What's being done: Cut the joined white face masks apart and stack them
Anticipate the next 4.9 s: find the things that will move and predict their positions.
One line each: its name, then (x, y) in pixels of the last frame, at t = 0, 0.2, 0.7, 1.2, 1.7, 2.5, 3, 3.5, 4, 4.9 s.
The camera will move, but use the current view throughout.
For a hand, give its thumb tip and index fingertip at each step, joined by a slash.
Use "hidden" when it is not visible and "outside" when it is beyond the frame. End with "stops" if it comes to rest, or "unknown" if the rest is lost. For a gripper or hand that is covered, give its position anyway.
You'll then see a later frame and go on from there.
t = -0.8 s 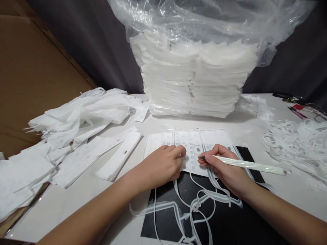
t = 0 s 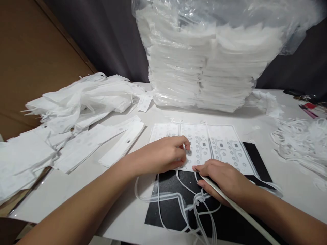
pale craft knife: (238, 208) (236, 206) hidden hidden hidden (256, 165) (225, 122) (221, 126) (221, 126) (210, 136)
left hand: (184, 162)/(183, 163) (184, 162)/(182, 165) (186, 161)/(185, 165) (189, 164)/(187, 164) (190, 163)/(187, 167) (186, 143)/(187, 144) (186, 131)/(185, 127) (185, 125)/(185, 129) (187, 125)/(185, 129) (186, 135)/(187, 132)
right hand: (202, 182)/(200, 180) (204, 180)/(202, 180) (201, 194)/(199, 189) (201, 189)/(199, 190) (201, 188)/(199, 190) (209, 155)/(215, 164) (195, 116)/(201, 123) (195, 122)/(199, 126) (195, 122)/(199, 127) (192, 128)/(194, 132)

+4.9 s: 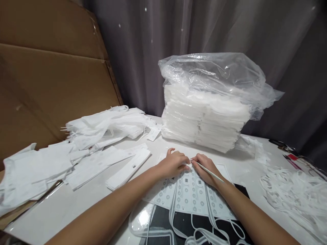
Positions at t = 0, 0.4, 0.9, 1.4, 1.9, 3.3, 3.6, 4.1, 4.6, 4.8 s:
pale craft knife: (208, 171) (203, 179) (241, 182) (251, 232) (250, 238) outside outside outside outside outside
sheet of joined white masks: (192, 187) (215, 173) (208, 180) stops
white patterned mask strip: hidden (155, 144) outside (184, 238) (184, 244) (187, 235) (186, 234) (186, 235) (186, 237) (190, 239)
left hand: (187, 167)/(189, 165) (114, 102)/(121, 107) (195, 216)/(203, 196) (197, 229)/(195, 199) (198, 229)/(196, 199) (190, 186)/(187, 199) (191, 186)/(188, 198) (191, 205)/(183, 202) (185, 236)/(185, 204) (187, 237)/(185, 204)
right hand: (193, 161)/(194, 166) (192, 164)/(191, 169) (207, 170)/(213, 178) (206, 204)/(211, 215) (207, 206)/(210, 217) (202, 231)/(208, 244) (198, 232)/(205, 242) (196, 231)/(202, 244) (210, 220)/(210, 229) (205, 224)/(214, 241)

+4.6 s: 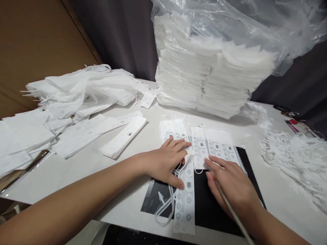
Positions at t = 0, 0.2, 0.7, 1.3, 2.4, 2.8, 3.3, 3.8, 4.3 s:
pale craft knife: (232, 211) (257, 213) (247, 212) (238, 221) (221, 197) (243, 198) (252, 200) (260, 205) (256, 206)
white patterned mask strip: (185, 191) (188, 192) (191, 194) (191, 194) (198, 163) (192, 149) (203, 161) (206, 165) (206, 166)
left hand: (184, 191)/(183, 166) (186, 191)/(183, 166) (190, 192)/(185, 165) (188, 195)/(185, 166) (199, 166)/(194, 164) (197, 152)/(190, 138) (202, 175)/(192, 134) (200, 178)/(206, 160) (202, 182)/(200, 156)
right hand: (209, 179)/(209, 185) (204, 182)/(213, 194) (199, 184)/(207, 196) (218, 176)/(213, 177) (206, 172)/(204, 173) (216, 165)/(219, 170) (218, 184)/(234, 188) (221, 185)/(237, 185) (218, 182)/(236, 185)

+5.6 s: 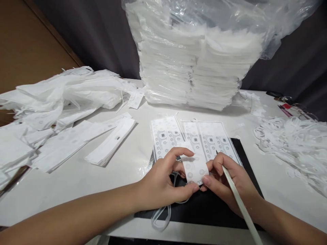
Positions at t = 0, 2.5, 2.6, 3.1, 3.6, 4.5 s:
pale craft knife: (239, 201) (200, 228) (201, 229) (199, 225) (193, 212) (179, 153)
white patterned mask strip: (195, 165) hidden hidden hidden hidden (108, 111)
left hand: (196, 188)/(193, 157) outside/(208, 241) outside/(211, 236) unknown
right hand: (203, 178)/(219, 179) (176, 189)/(178, 194) (176, 186)/(179, 193) (176, 183)/(179, 191) (180, 200)/(177, 199) (178, 138)/(179, 135)

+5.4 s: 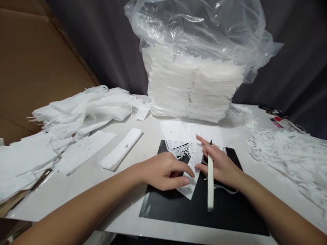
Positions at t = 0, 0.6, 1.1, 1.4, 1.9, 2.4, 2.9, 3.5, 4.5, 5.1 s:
pale craft knife: (211, 178) (232, 193) (232, 196) (231, 197) (222, 233) (238, 178) (232, 175) (224, 182) (225, 180) (222, 189)
white patterned mask strip: (192, 174) (188, 169) (188, 170) (188, 171) (188, 171) (188, 187) (186, 206) stops
left hand: (188, 184)/(194, 180) (188, 184)/(188, 159) (187, 185)/(191, 158) (188, 184)/(191, 158) (182, 186)/(191, 158) (183, 222)/(192, 192) (191, 199)/(198, 195) (189, 194)/(193, 189) (186, 194)/(189, 187) (186, 196)/(190, 186)
right hand: (199, 165)/(207, 159) (195, 187)/(199, 195) (195, 191)/(199, 198) (194, 191)/(200, 199) (199, 190)/(194, 196) (201, 164)/(205, 170) (199, 168)/(202, 174) (197, 170)/(198, 177) (196, 169)/(197, 173) (194, 173)/(196, 178)

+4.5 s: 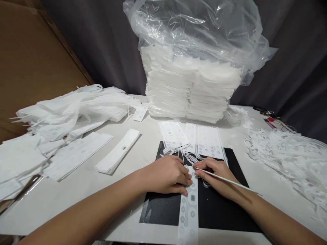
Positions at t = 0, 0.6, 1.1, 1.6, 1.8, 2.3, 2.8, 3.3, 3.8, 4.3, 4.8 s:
pale craft knife: (226, 180) (223, 190) (248, 183) (232, 182) (231, 182) (227, 211) (250, 163) (233, 195) (224, 200) (224, 200) (228, 202)
white patterned mask strip: (189, 204) (190, 206) (197, 197) (196, 183) (196, 184) (196, 176) (196, 185) (200, 190) (201, 195) stops
left hand: (188, 196)/(190, 188) (188, 198)/(192, 188) (194, 188)/(188, 175) (188, 175)/(179, 167) (189, 174)/(179, 167) (187, 175)/(179, 167) (186, 180)/(184, 155) (192, 173)/(193, 172) (189, 178)/(194, 179) (196, 176)/(194, 178) (193, 175)/(193, 179)
right hand: (197, 171)/(198, 174) (195, 175)/(197, 179) (209, 162)/(210, 169) (198, 173)/(200, 181) (197, 173)/(201, 182) (202, 173)/(202, 179) (227, 148)/(231, 152) (210, 163)/(211, 172) (204, 169)/(211, 177) stops

